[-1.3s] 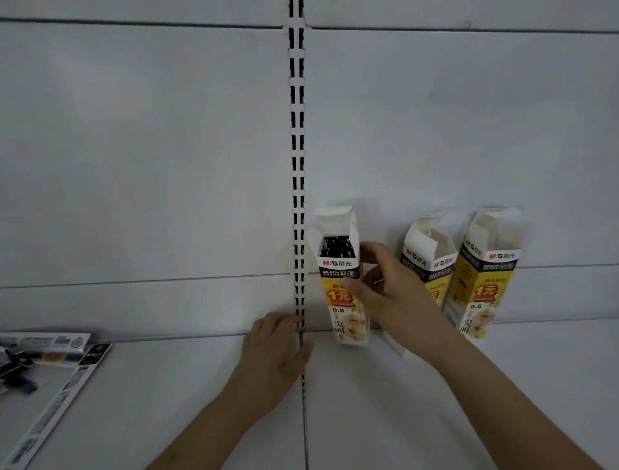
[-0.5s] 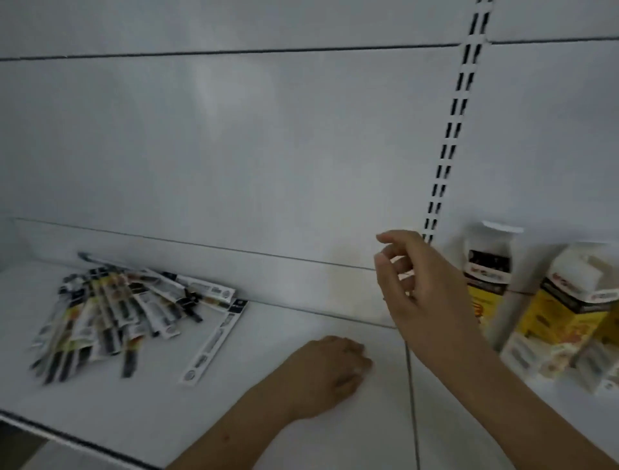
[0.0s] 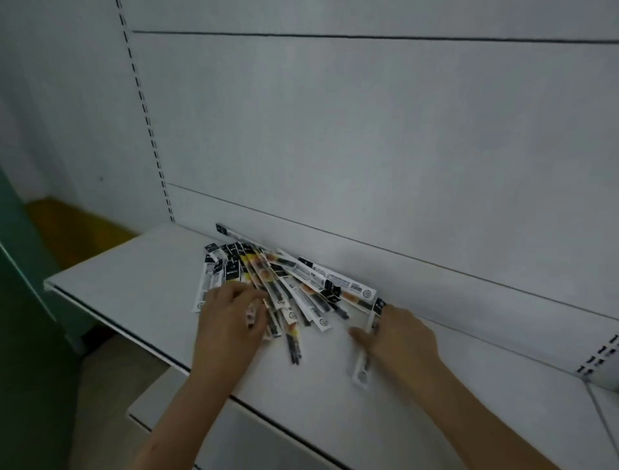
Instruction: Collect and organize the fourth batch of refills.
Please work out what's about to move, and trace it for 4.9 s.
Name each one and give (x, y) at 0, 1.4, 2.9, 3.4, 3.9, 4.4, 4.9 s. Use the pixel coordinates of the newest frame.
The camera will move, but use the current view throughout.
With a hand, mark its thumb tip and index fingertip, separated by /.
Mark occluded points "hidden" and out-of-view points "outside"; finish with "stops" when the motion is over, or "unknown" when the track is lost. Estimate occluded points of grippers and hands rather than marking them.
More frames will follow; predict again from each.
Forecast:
bunch of packaged pen refills: (368, 344) (269, 246) (289, 256) (297, 250) (340, 279) (248, 276) (243, 281)
left hand: (260, 308)/(263, 296) (230, 256)/(232, 245) (293, 287)/(288, 282) (294, 283)/(295, 273) (268, 273)/(274, 266) (210, 279)/(203, 269) (205, 276)/(203, 265)
right hand: (348, 323)/(377, 329) (271, 249)/(270, 257) (277, 233)/(278, 231) (289, 233)/(289, 241) (321, 274)/(323, 285) (227, 284)/(251, 290) (233, 277)/(236, 283)

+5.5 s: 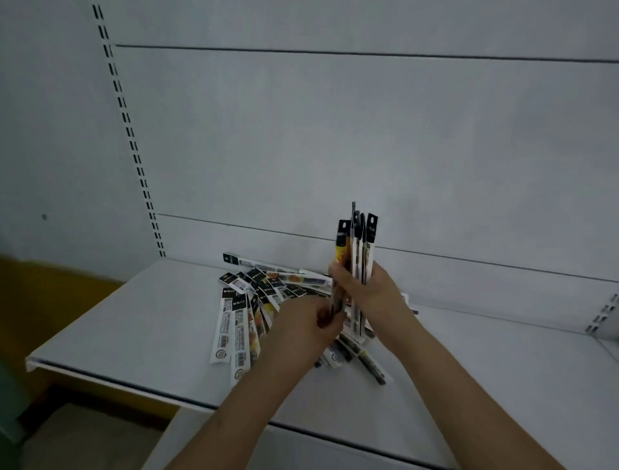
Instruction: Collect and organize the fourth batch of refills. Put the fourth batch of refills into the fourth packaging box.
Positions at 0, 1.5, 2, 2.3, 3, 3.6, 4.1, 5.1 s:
bunch of packaged pen refills: (354, 271) (406, 311) (415, 303) (419, 310) outside outside outside outside
left hand: (342, 307)/(327, 325) (429, 296)/(432, 297) (427, 300)/(417, 289) (427, 304)/(428, 296) outside outside outside outside
right hand: (328, 262)/(333, 273) (400, 339)/(399, 319) (394, 336)/(404, 314) (410, 326)/(409, 316) outside outside outside outside

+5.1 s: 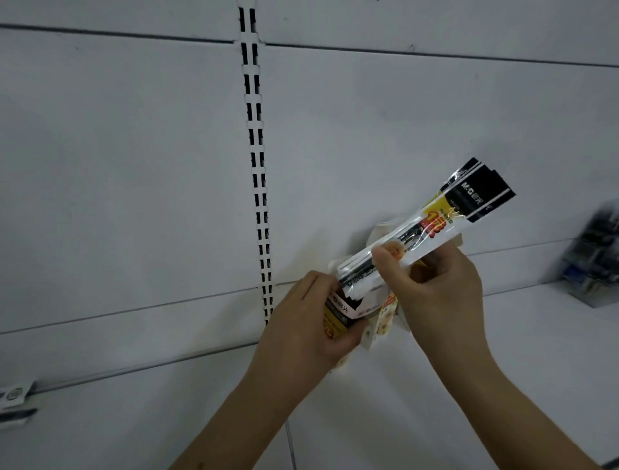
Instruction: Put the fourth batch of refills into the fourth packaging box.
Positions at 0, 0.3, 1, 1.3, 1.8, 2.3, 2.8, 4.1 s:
yellow and white M&G refill box: (346, 320) (343, 328) (346, 339) (342, 345) (346, 346) (345, 342) (342, 337) (336, 332)
bunch of packaged pen refills: (424, 231) (399, 237) (347, 224) (331, 223) (345, 233) (345, 232) (343, 225) (377, 177)
single pen refill in black and white sleeve: hidden hidden (312, 216) (317, 207) (305, 228) (301, 454) stops
left hand: (371, 321)/(351, 290) (369, 315)/(346, 288) (369, 290)/(340, 275) (350, 275)/(349, 254) (372, 313)/(374, 282) (369, 299)/(357, 259) (362, 304)/(357, 262) (343, 259)/(339, 241)
right hand: (380, 249)/(388, 244) (357, 259)/(368, 262) (326, 242)/(338, 251) (324, 270)/(320, 257) (320, 233)/(313, 209) (324, 237)/(327, 231) (321, 226)/(324, 217) (353, 194)/(351, 199)

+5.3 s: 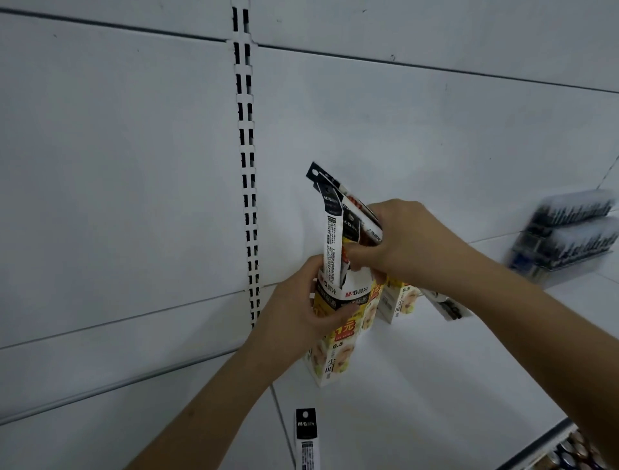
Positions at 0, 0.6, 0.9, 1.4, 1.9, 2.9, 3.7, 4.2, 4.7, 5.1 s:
yellow and white M&G refill box: (337, 331) (339, 331) (336, 329) (337, 323) (342, 320) stops
bunch of packaged pen refills: (360, 223) (347, 229) (329, 253) (332, 242) (327, 255) (387, 148) (418, 199) (397, 224) (382, 227) (382, 233)
left hand: (359, 304)/(345, 258) (360, 309)/(343, 267) (360, 308)/(338, 272) (363, 312)/(339, 257) (369, 313)/(315, 248) (369, 325)/(341, 295) (365, 324)/(344, 287) (364, 324)/(341, 283) (362, 323)/(338, 281) (365, 324)/(342, 284)
right hand: (341, 245)/(357, 249) (314, 257)/(356, 252) (324, 268)/(337, 263) (325, 266)/(348, 262) (341, 277)/(347, 276) (349, 108)/(335, 166) (386, 189)/(371, 198) (365, 224)/(369, 226) (368, 206)/(365, 218) (368, 211)/(372, 222)

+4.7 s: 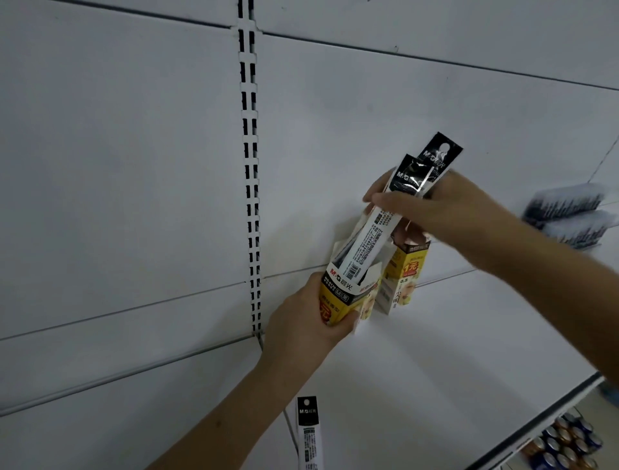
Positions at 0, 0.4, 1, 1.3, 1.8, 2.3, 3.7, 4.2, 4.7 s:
yellow and white M&G refill box: (339, 305) (342, 306) (334, 301) (335, 300) (331, 302) (329, 301) (327, 295) (329, 299) (334, 299)
bunch of packaged pen refills: (385, 218) (385, 224) (363, 242) (367, 239) (350, 246) (340, 238) (478, 114) (380, 209) (377, 223)
left hand: (363, 312)/(339, 272) (366, 313)/(343, 275) (356, 309)/(332, 271) (357, 310)/(333, 271) (354, 304)/(327, 270) (349, 302)/(326, 268) (349, 303)/(331, 271) (351, 308)/(334, 276) (355, 310)/(339, 275)
right hand: (371, 196)/(368, 209) (372, 202)/(376, 213) (359, 210)/(377, 213) (361, 215)/(374, 209) (337, 235)/(340, 219) (363, 179)/(366, 178) (470, 55)/(456, 84) (366, 178)/(374, 186) (358, 189)/(363, 189)

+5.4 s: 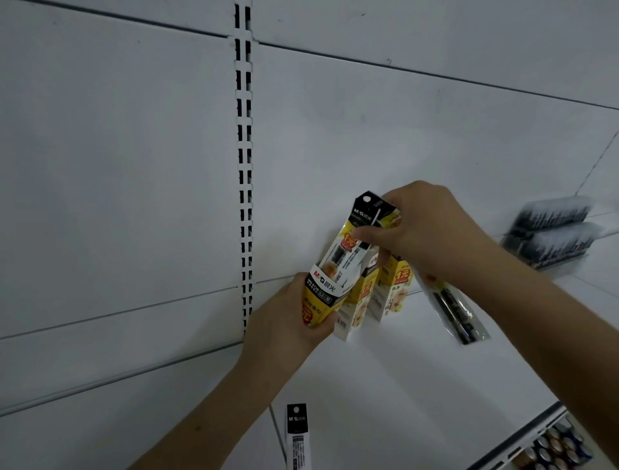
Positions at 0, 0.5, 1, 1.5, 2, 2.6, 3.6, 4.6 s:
yellow and white M&G refill box: (321, 304) (320, 303) (318, 302) (317, 306) (316, 311) (313, 304) (299, 304) (304, 326)
bunch of packaged pen refills: (356, 242) (396, 281) (401, 276) (397, 289) (397, 302) (398, 304) (359, 359) (338, 336)
left hand: (341, 313)/(322, 282) (338, 311)/(317, 281) (334, 306)/(310, 279) (334, 311)/(312, 287) (331, 302)/(310, 283) (332, 305)/(303, 274) (311, 285)/(287, 242) (306, 285)/(299, 263)
right hand: (352, 225)/(367, 231) (325, 247)/(339, 243) (323, 252)/(339, 254) (326, 279)/(332, 276) (326, 295)/(327, 303) (302, 271)/(324, 265) (316, 279)/(309, 258) (323, 274)/(310, 269)

